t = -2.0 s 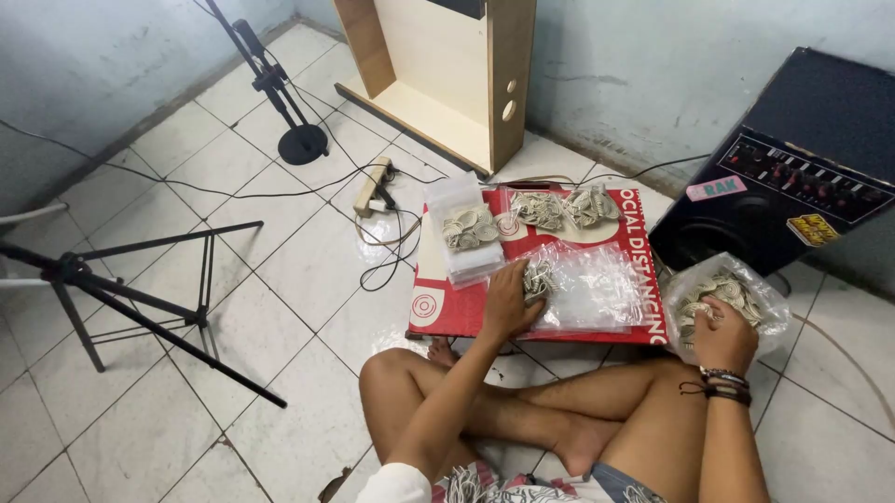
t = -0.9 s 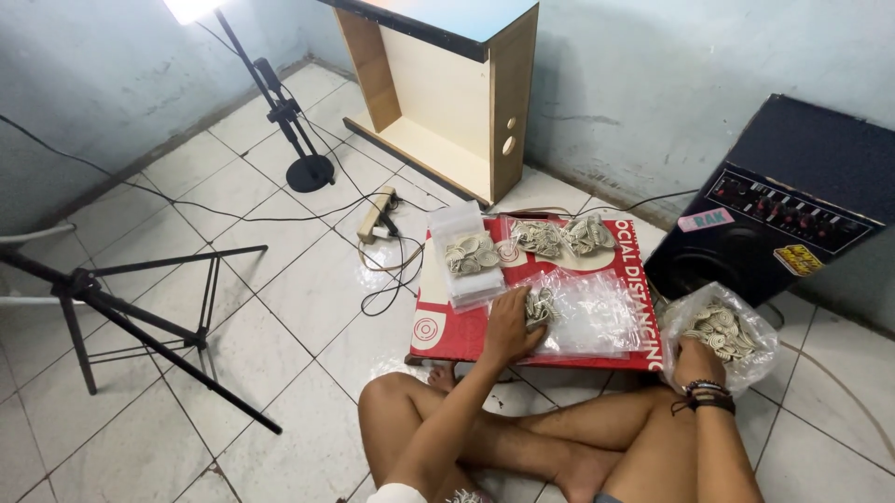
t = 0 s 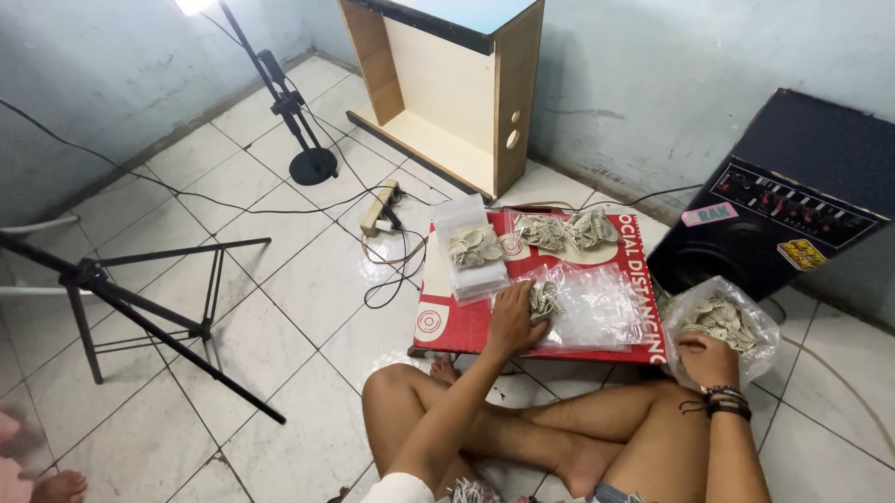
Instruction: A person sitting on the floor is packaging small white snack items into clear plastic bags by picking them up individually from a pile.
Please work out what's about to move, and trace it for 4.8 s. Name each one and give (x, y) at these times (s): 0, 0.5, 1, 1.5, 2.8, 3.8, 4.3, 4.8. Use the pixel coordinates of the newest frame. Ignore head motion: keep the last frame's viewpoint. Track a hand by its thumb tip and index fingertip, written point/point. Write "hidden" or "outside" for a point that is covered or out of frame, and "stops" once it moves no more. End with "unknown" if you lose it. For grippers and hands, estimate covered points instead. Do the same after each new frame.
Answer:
small bunch of white ridged crackers: hidden hidden hidden hidden (700, 335) (652, 276) (584, 297) (578, 309)
left hand: (548, 317)/(532, 278) (546, 323)/(534, 281) (547, 321)/(534, 280) (548, 315)/(531, 277) (560, 314)/(534, 276) (561, 317)/(542, 275) (565, 328)/(547, 278) (567, 334)/(552, 284)
right hand: (678, 350)/(678, 344) (679, 355)/(678, 343) (679, 361)/(684, 348) (671, 356)/(677, 351) (688, 341)/(709, 334) (648, 290)/(662, 278) (582, 306)/(590, 288) (579, 314)/(581, 301)

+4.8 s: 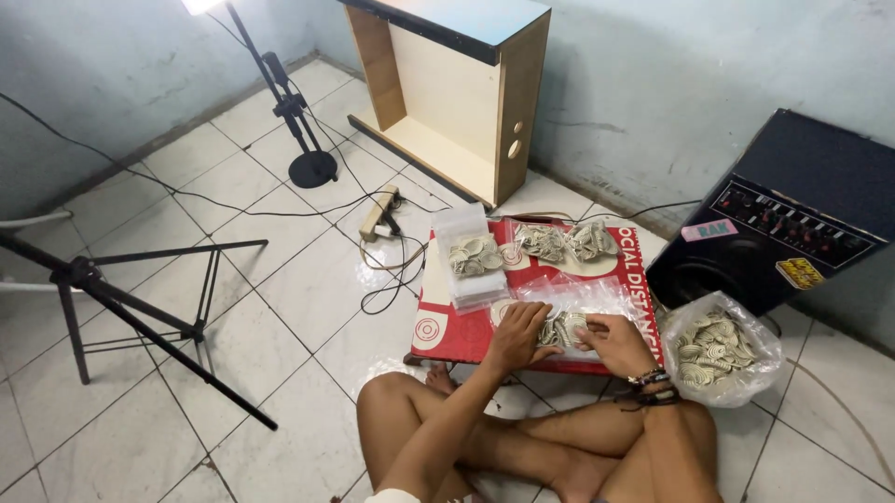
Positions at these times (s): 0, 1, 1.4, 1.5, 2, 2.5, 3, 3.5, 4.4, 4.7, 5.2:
right hand: (577, 333)/(580, 320) (569, 338)/(570, 319) (567, 334)/(567, 324) (569, 332)/(568, 325) (567, 331)/(568, 326) (563, 333)/(562, 328) (557, 334)/(562, 320) (567, 324)/(564, 317) (566, 319)/(567, 314) (690, 332)/(695, 333) (677, 375)/(680, 369)

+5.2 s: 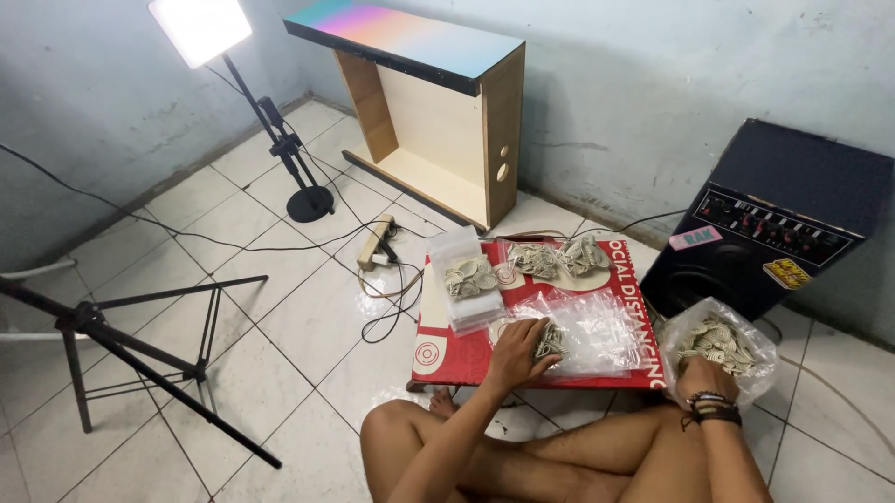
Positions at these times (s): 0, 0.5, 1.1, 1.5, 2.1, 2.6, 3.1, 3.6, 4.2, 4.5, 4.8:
small bunch of white ridged crackers: hidden hidden hidden hidden hidden (699, 361) (604, 342) (576, 342) (572, 330) stops
right hand: (680, 382)/(682, 377) (678, 380)/(678, 378) (668, 379)/(676, 368) (680, 374)/(676, 374) (686, 369)/(680, 361) (688, 357)/(695, 354) (589, 348)/(592, 336) (574, 343)/(570, 334) (568, 333)/(567, 324) stops

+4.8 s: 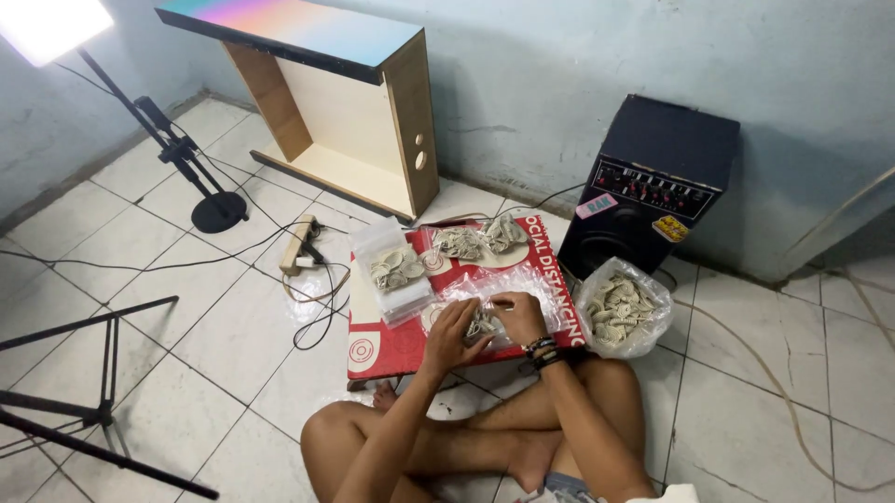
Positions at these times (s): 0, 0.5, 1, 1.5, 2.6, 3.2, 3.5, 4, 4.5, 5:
right hand: (491, 308)/(488, 300) (490, 309)/(491, 300) (491, 304)/(493, 297) (485, 314)/(488, 301) (479, 313)/(484, 307) (486, 316)/(486, 307) (482, 316)/(484, 311) (482, 320)/(487, 313) (582, 300)/(586, 294) (598, 337)/(598, 327)

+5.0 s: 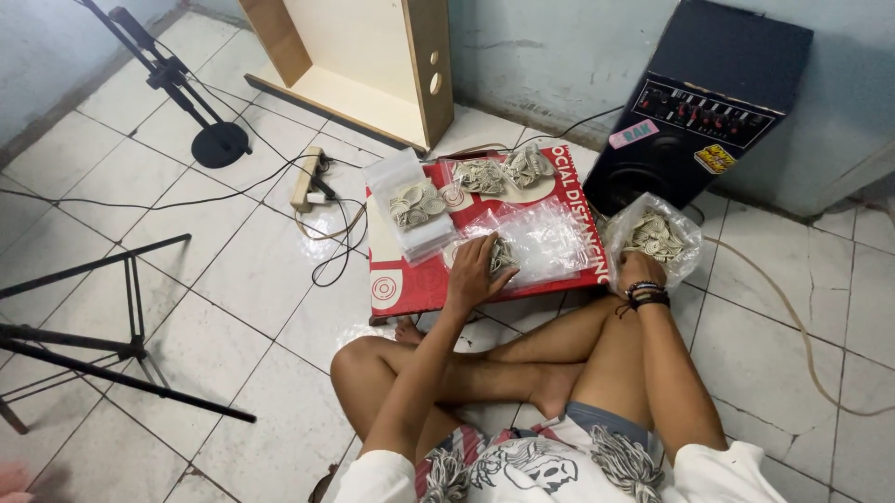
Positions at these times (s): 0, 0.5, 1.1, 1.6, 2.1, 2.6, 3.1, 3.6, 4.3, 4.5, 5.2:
small bunch of white ridged crackers: hidden hidden hidden hidden hidden hidden (636, 253) (636, 249) (596, 231) (554, 233) (512, 245)
right hand: (620, 273)/(620, 263) (627, 282)/(621, 272) (612, 274)/(613, 257) (618, 279)/(614, 260) (617, 273)/(613, 255) (621, 261)/(622, 258) (626, 258)/(633, 255) (629, 250)/(640, 244) (594, 224)/(610, 217) (541, 231)/(552, 216) (516, 251)/(512, 243)

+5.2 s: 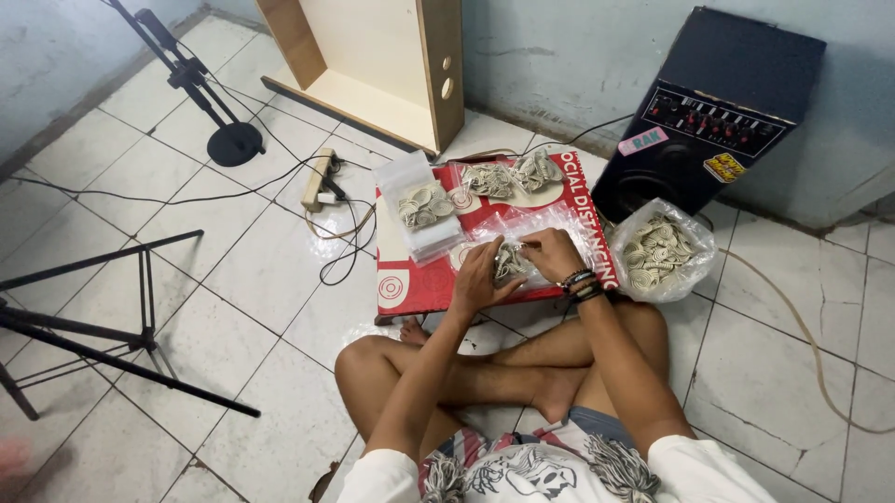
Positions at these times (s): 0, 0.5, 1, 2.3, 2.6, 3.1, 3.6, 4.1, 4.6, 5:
small bunch of white ridged crackers: (520, 247) (517, 250) (533, 241) (529, 247) (529, 244) (525, 247) (540, 246) (520, 245) (519, 250) (527, 251)

